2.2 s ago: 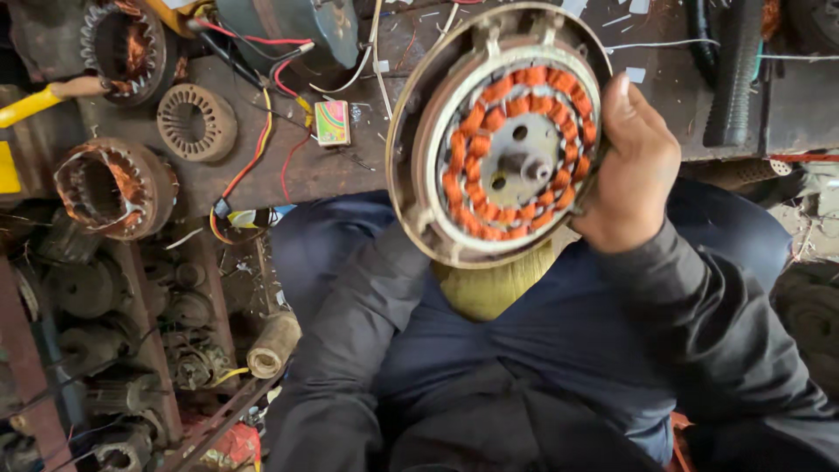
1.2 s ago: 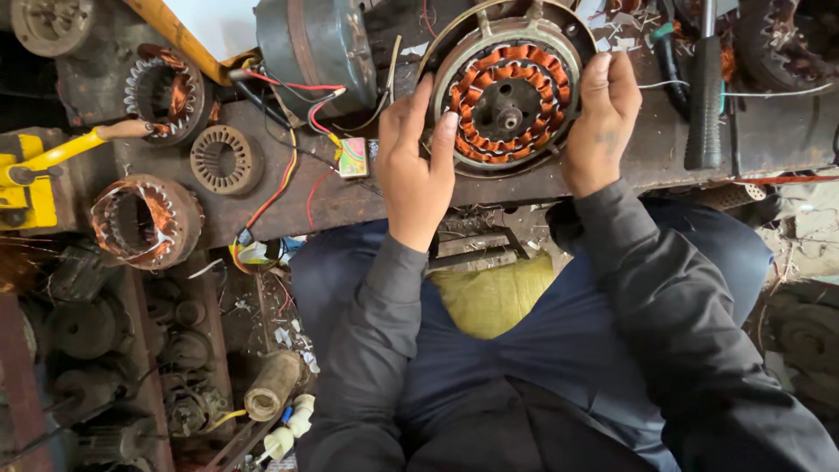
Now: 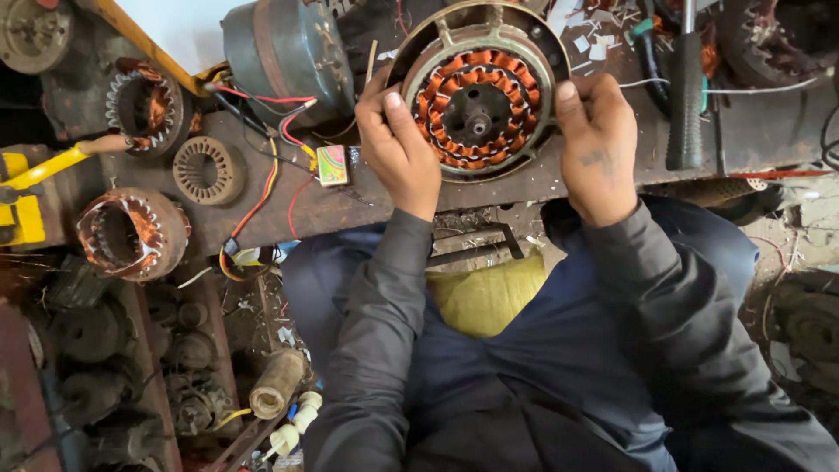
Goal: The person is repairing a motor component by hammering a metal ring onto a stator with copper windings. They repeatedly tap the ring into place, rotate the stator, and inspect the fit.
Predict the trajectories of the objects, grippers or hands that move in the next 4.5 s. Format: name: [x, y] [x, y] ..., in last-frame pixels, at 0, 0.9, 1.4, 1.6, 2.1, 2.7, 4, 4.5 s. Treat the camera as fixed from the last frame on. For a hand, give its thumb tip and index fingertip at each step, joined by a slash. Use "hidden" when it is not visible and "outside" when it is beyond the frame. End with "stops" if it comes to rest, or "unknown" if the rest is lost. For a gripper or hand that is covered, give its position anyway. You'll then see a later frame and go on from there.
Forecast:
copper-wound fan stator in round housing: [478, 98] [481, 102] [492, 93] [492, 92] [483, 99] [474, 99] [466, 90] [450, 82]
silver metal ring with lugs: [477, 105] [480, 107] [494, 96] [493, 94] [483, 102] [473, 103] [463, 100] [448, 89]
left hand: [393, 99]/[392, 86] [404, 116]/[396, 97] [466, 113]/[406, 78] [469, 99]/[406, 78] [457, 103]/[403, 95] [452, 112]/[394, 94] [441, 115]/[393, 94] [428, 106]/[381, 83]
right hand: [562, 84]/[560, 97] [556, 110]/[566, 111] [523, 118]/[565, 101] [520, 105]/[568, 94] [510, 108]/[566, 98] [494, 138]/[557, 93] [674, 84]/[717, 38] [640, 81]/[667, 58]

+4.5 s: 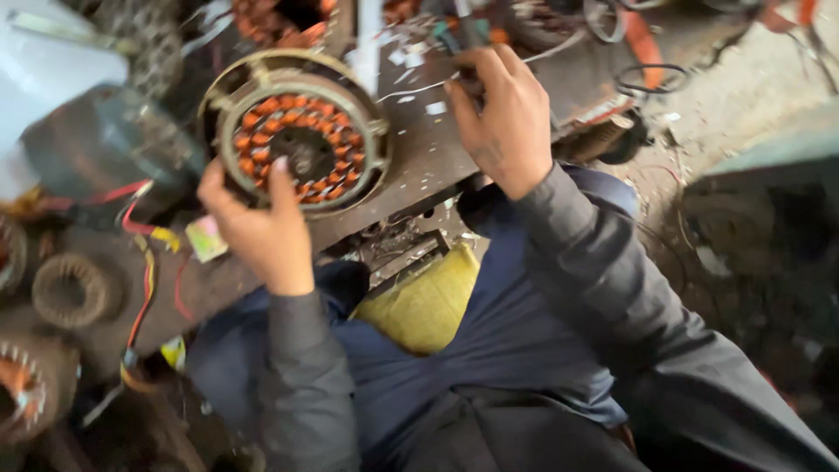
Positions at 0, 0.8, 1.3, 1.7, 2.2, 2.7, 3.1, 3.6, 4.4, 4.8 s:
copper-wound fan stator in round housing: [296, 138] [318, 135] [320, 140] [329, 141] [319, 143] [322, 131] [337, 133] [354, 137] [349, 142] [317, 155]
silver metal ring with lugs: [298, 144] [320, 138] [322, 143] [332, 145] [321, 144] [326, 133] [342, 130] [360, 132] [354, 140] [323, 152]
left hand: [284, 165]/[230, 159] [280, 213]/[260, 188] [281, 203]/[269, 195] [284, 207]/[280, 209] [290, 208]/[269, 193] [279, 203]/[270, 201] [298, 201]/[276, 191] [317, 175]/[292, 163] [309, 180]/[287, 181] [246, 177]/[237, 140]
right hand: [451, 88]/[462, 63] [407, 140]/[394, 117] [398, 138]/[389, 126] [405, 132]/[409, 124] [397, 138]/[405, 121] [399, 157]/[409, 153] [414, 156]/[424, 151] [422, 181]/[430, 167] [418, 183]/[430, 174] [392, 171]/[393, 147]

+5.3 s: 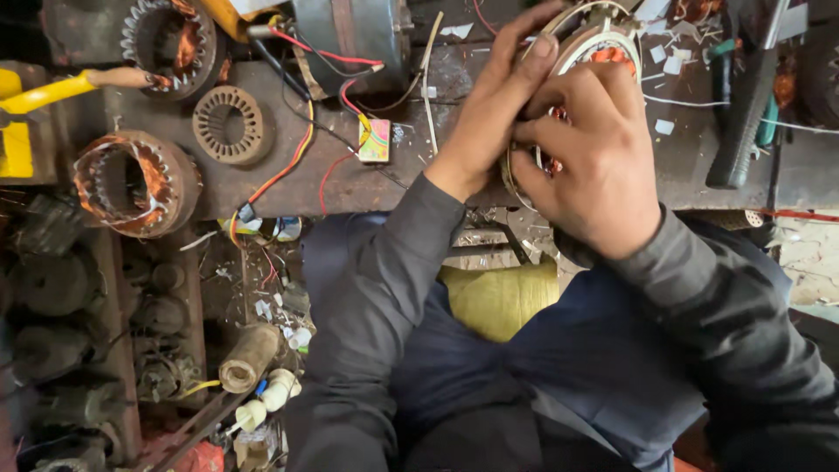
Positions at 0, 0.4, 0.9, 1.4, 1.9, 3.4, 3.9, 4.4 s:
copper-wound fan stator in round housing: [583, 85] [593, 86] [577, 105] [566, 130] [569, 120] [579, 123] [594, 124] [603, 122]
silver metal ring with lugs: [594, 85] [600, 92] [586, 112] [573, 138] [574, 129] [585, 128] [602, 129] [610, 124]
left hand: [540, 58]/[557, 26] [545, 79]/[551, 30] [546, 84]/[556, 33] [510, 110]/[527, 67] [479, 112]/[495, 85] [520, 157]/[525, 95] [564, 68]/[582, 20] [572, 69]/[590, 40]
right hand: [522, 153]/[525, 138] [523, 161]/[521, 151] [534, 180]/[534, 161] [532, 221]/[542, 221] [515, 232]/[525, 212] outside unknown

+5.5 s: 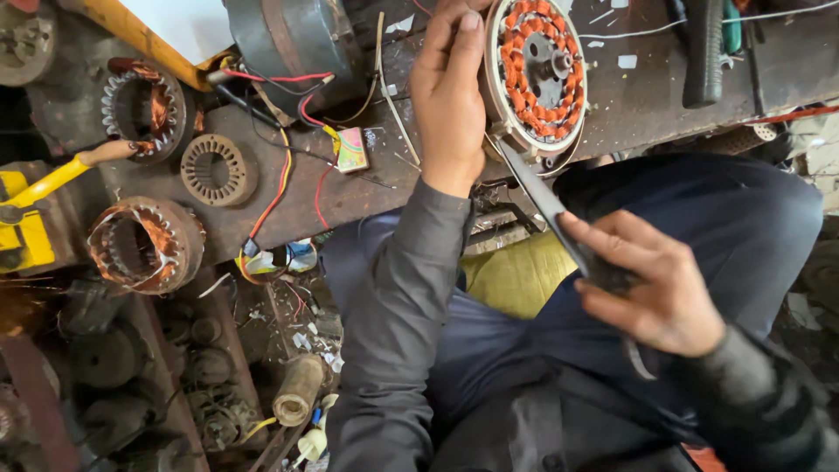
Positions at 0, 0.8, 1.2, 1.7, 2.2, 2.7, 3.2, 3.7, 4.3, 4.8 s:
copper-wound fan stator in round housing: [534, 72] [529, 79] [526, 73] [530, 69] [522, 73] [530, 72] [522, 71] [522, 73] [516, 74] [522, 70]
large metal scissors: [583, 249] [602, 254] [554, 252] [605, 236] [550, 241] [608, 248] [607, 218] [615, 217] [626, 245] [571, 242]
left hand: [471, 29]/[483, 21] [466, 35]/[479, 20] [461, 31]/[470, 15] [463, 23]/[478, 7] [459, 29]/[471, 12] [479, 15]/[482, 16] [466, 14]/[470, 10] [464, 16]/[469, 17] [460, 15]/[469, 10] [485, 18]/[482, 36]
right hand: [583, 288]/[565, 218] [605, 289]/[573, 215] [554, 285]/[549, 223] [613, 266]/[574, 198] [547, 275]/[539, 216] [616, 286]/[597, 214] [620, 248]/[578, 184] [630, 241]/[585, 181] [632, 278]/[594, 204] [568, 272]/[551, 194]

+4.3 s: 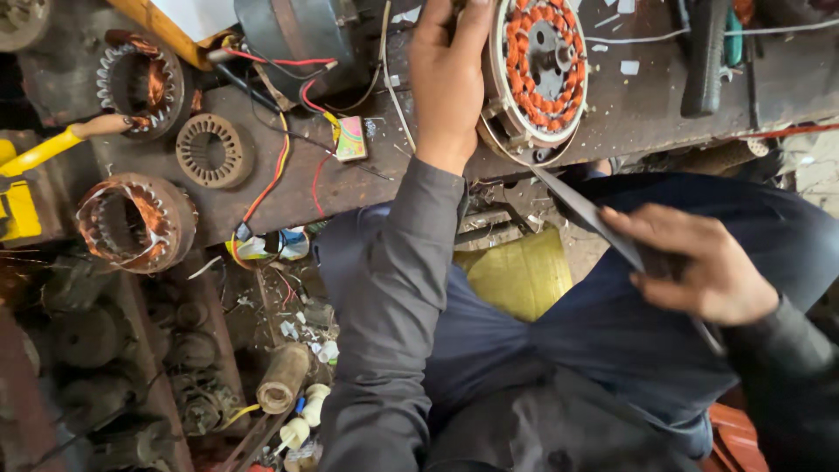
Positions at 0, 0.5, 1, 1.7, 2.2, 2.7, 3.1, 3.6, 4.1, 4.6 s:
copper-wound fan stator in round housing: [532, 66] [539, 62] [545, 57] [536, 100] [510, 115] [505, 44] [499, 51] [513, 52] [511, 57] [519, 43]
silver metal ring with lugs: [539, 63] [546, 60] [553, 56] [539, 110] [509, 125] [505, 50] [499, 57] [514, 58] [516, 72] [580, 217]
large metal scissors: [629, 249] [570, 245] [594, 250] [662, 51] outside stops
left hand: outside [506, 5]/[501, 24] [502, 4]/outside [495, 119]/[456, 101] [466, 128]/[430, 130] [465, 57]/[426, 50] [464, 73]/[422, 62] [499, 81]/[435, 53] [494, 86]/[433, 67] [383, 289]/[455, 241]
right hand: [633, 283]/[601, 206] [570, 273]/[559, 192] [587, 280]/[597, 207] [632, 9]/outside [584, 65]/[602, 60] outside [565, 60]/[587, 18] [539, 67]/[597, 16] [543, 52]/[609, 35] [610, 100]/[629, 67]

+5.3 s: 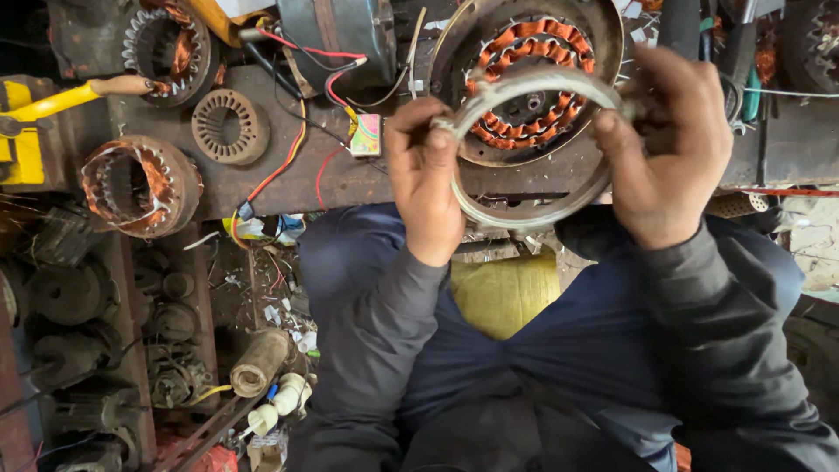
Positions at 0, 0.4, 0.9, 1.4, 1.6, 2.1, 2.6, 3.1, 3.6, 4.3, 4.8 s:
copper-wound fan stator in round housing: [527, 76] [527, 76] [527, 76] [527, 76] [527, 76] [527, 76] [527, 76] [523, 74] [529, 87] [535, 106] [521, 121]
silver metal ring with lugs: [537, 148] [554, 136] [544, 95] [537, 76] [536, 78] [533, 74] [532, 73] [527, 80] [530, 94] [535, 115] [521, 131]
left hand: [443, 134]/[436, 114] [491, 139]/[467, 110] [478, 119]/[453, 91] [474, 80]/[454, 59] [473, 82]/[456, 60] [469, 79]/[454, 59] [469, 77]/[451, 58] [451, 97]/[429, 68] [448, 111]/[453, 98] [452, 160]/[429, 109] [429, 174]/[418, 112]
right hand: [603, 108]/[639, 65] [619, 100]/[648, 69] [614, 58]/[634, 25] [601, 34]/[615, 3] [596, 33]/[610, 2] [592, 30]/outside [596, 39]/[609, 1] [616, 40]/[634, 5] [608, 30]/[606, 31] [645, 74]/[628, 75] [638, 101]/[616, 64]

